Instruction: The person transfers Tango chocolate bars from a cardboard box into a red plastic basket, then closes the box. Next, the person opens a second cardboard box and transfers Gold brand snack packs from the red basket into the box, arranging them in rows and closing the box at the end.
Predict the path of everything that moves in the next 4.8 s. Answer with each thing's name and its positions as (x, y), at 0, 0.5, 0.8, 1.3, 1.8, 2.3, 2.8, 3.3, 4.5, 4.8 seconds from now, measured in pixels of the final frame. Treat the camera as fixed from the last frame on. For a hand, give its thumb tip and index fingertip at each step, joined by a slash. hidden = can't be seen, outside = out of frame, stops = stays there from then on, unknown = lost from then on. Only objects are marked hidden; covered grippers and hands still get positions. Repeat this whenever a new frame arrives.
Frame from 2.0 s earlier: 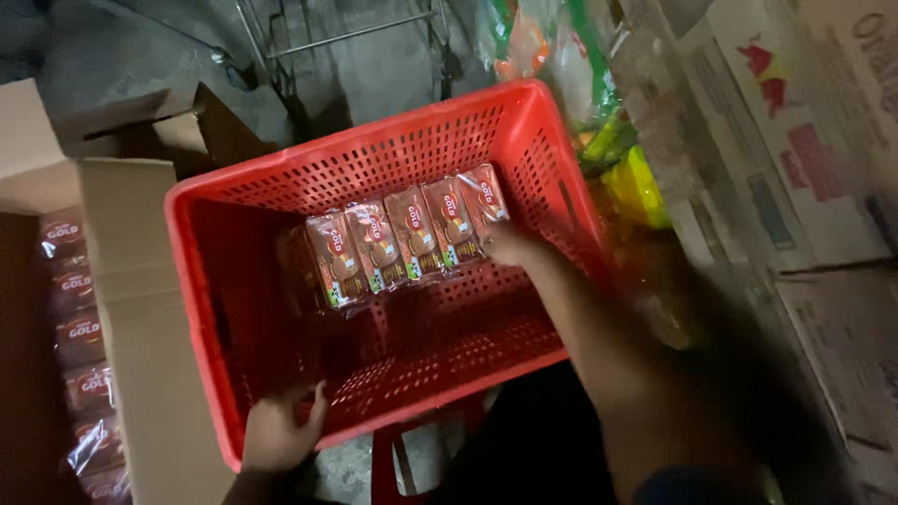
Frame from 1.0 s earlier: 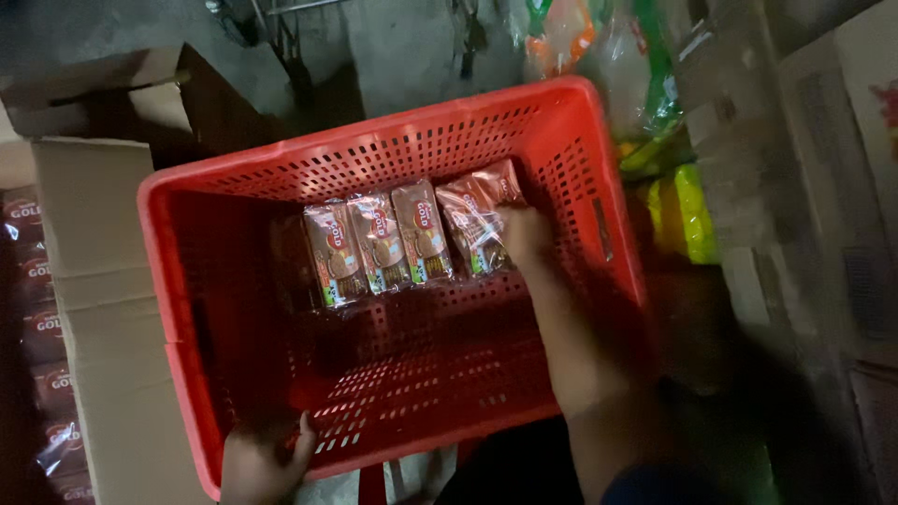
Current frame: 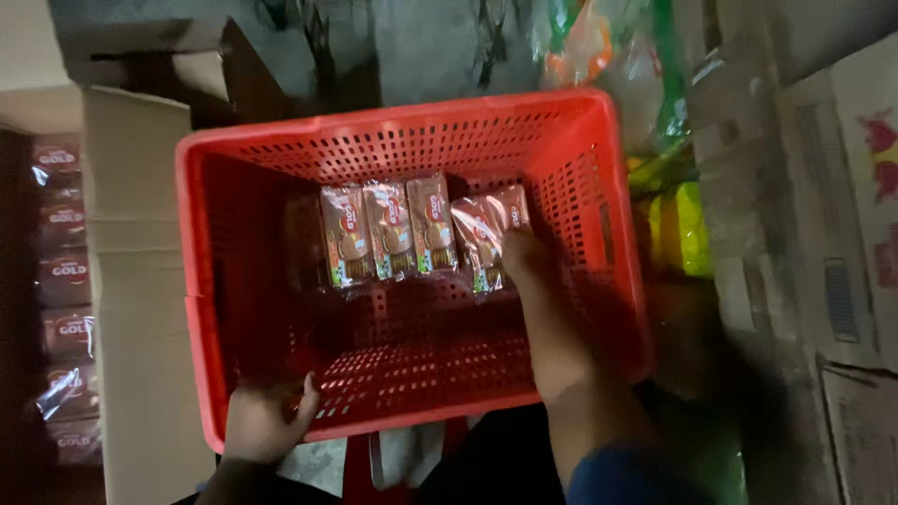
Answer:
plastic-wrapped bundle of Gold snack packs: (492, 236) (505, 243) (484, 331) (208, 451) outside outside (34, 457) (10, 474) (18, 461) (18, 461)
left hand: (313, 391)/(297, 420) (314, 383)/(306, 400) (258, 456)/(250, 472) outside outside outside outside outside (265, 474)/(257, 465) (319, 409)/(304, 411)
right hand: (513, 242)/(513, 258) (559, 273)/(544, 261) (552, 318)/(552, 340) (221, 422)/(268, 442) outside outside (29, 481)/(34, 454) outside (461, 381)/(449, 370) (490, 346)/(479, 336)

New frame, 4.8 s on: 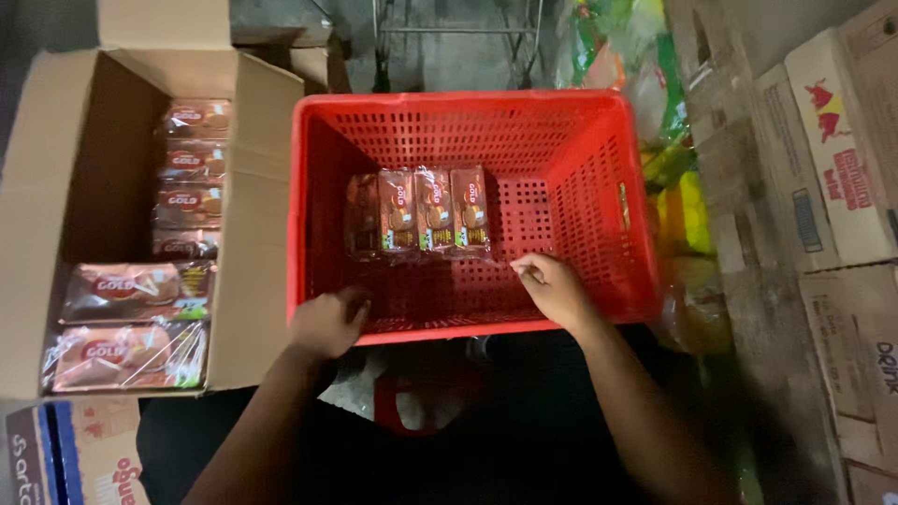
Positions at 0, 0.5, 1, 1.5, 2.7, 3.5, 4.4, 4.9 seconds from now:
plastic-wrapped bundle of Gold snack packs: (452, 210) (451, 203) (451, 214) (467, 232) (507, 208) (320, 252) (90, 201) (143, 217)
left hand: (376, 313)/(359, 322) (366, 312)/(357, 324) (364, 322)/(353, 337) (364, 319)/(352, 336) (369, 307)/(353, 333) (120, 396)/(31, 410) (125, 387)/(51, 394) (116, 389)/(45, 396)
right hand: (519, 276)/(509, 271) (456, 216)/(454, 215) (450, 220)/(453, 227) (486, 232)/(487, 236) (523, 197)/(521, 196) (333, 204)/(343, 221) (72, 161)/(82, 165) (153, 235)/(148, 223)

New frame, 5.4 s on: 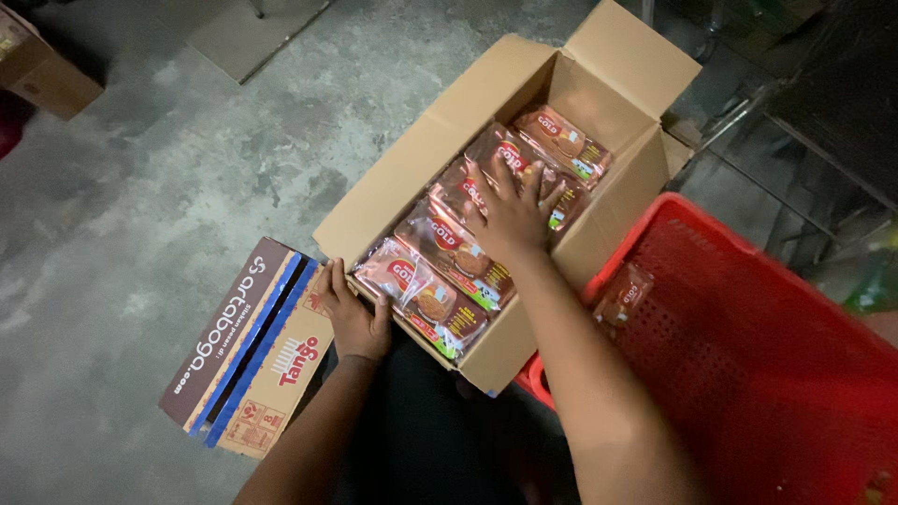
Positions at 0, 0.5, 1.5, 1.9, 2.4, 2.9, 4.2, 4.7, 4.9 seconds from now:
plastic-wrapped bundle of Gold snack packs: (622, 299) (622, 299) (622, 299) (622, 299) (646, 340) (646, 334) (773, 424) (710, 171) (657, 84)
left hand: (389, 303)/(340, 266) (380, 301)/(334, 266) (577, 364)/(569, 359) (589, 362)/(587, 367) (586, 363)/(587, 368) (585, 362)/(587, 367) (486, 356)/(490, 349) (388, 302)/(343, 266) (386, 302)/(338, 269)
right hand: (472, 213)/(475, 174) (619, 365)/(607, 356) (664, 378)/(654, 382) (614, 334)/(607, 345) (668, 358)/(672, 366) (638, 340)/(661, 326) (860, 445)/(857, 445) (816, 180)/(804, 171) (752, 88)/(749, 83)

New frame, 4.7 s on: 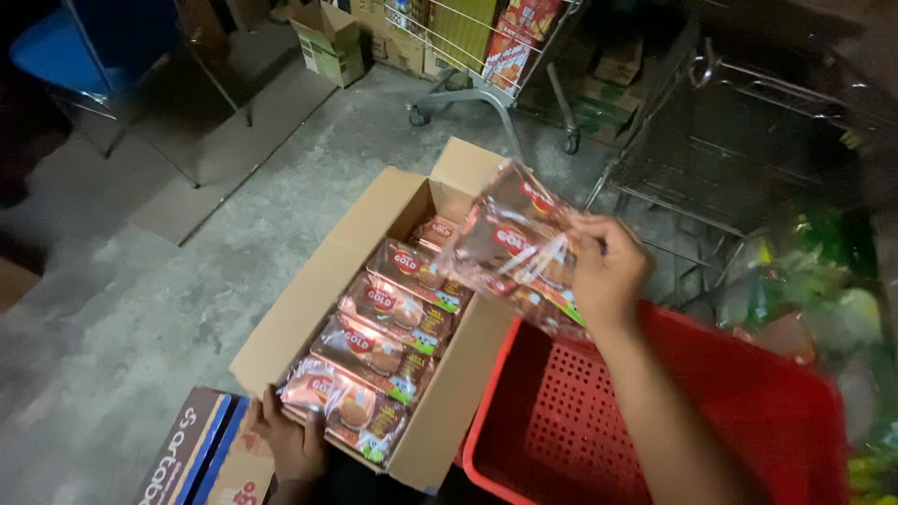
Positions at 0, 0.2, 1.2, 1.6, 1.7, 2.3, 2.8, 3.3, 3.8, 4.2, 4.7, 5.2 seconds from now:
plastic-wrapped bundle of Gold snack packs: (522, 250) (475, 197) (442, 219) (440, 223) (444, 221) (438, 236) stops
left hand: (315, 420)/(269, 395) (314, 421)/(267, 400) (311, 426)/(263, 399) (310, 427)/(263, 402) (311, 429)/(264, 404) (311, 427)/(264, 399) (314, 422)/(265, 395) (292, 417)/(271, 410) (247, 439)/(238, 417) (350, 438)/(325, 397) (328, 391)/(305, 358) (309, 381)/(289, 350)
right hand: (586, 242)/(573, 238) (533, 189)/(527, 187) (443, 236)/(445, 218) (414, 235)/(421, 206) (411, 240)/(418, 213) (506, 200)/(528, 180) (448, 288)/(465, 259) (426, 428)/(426, 379) (430, 428)/(439, 378) (438, 431)/(447, 386) (415, 492)/(427, 475) outside/(407, 475)

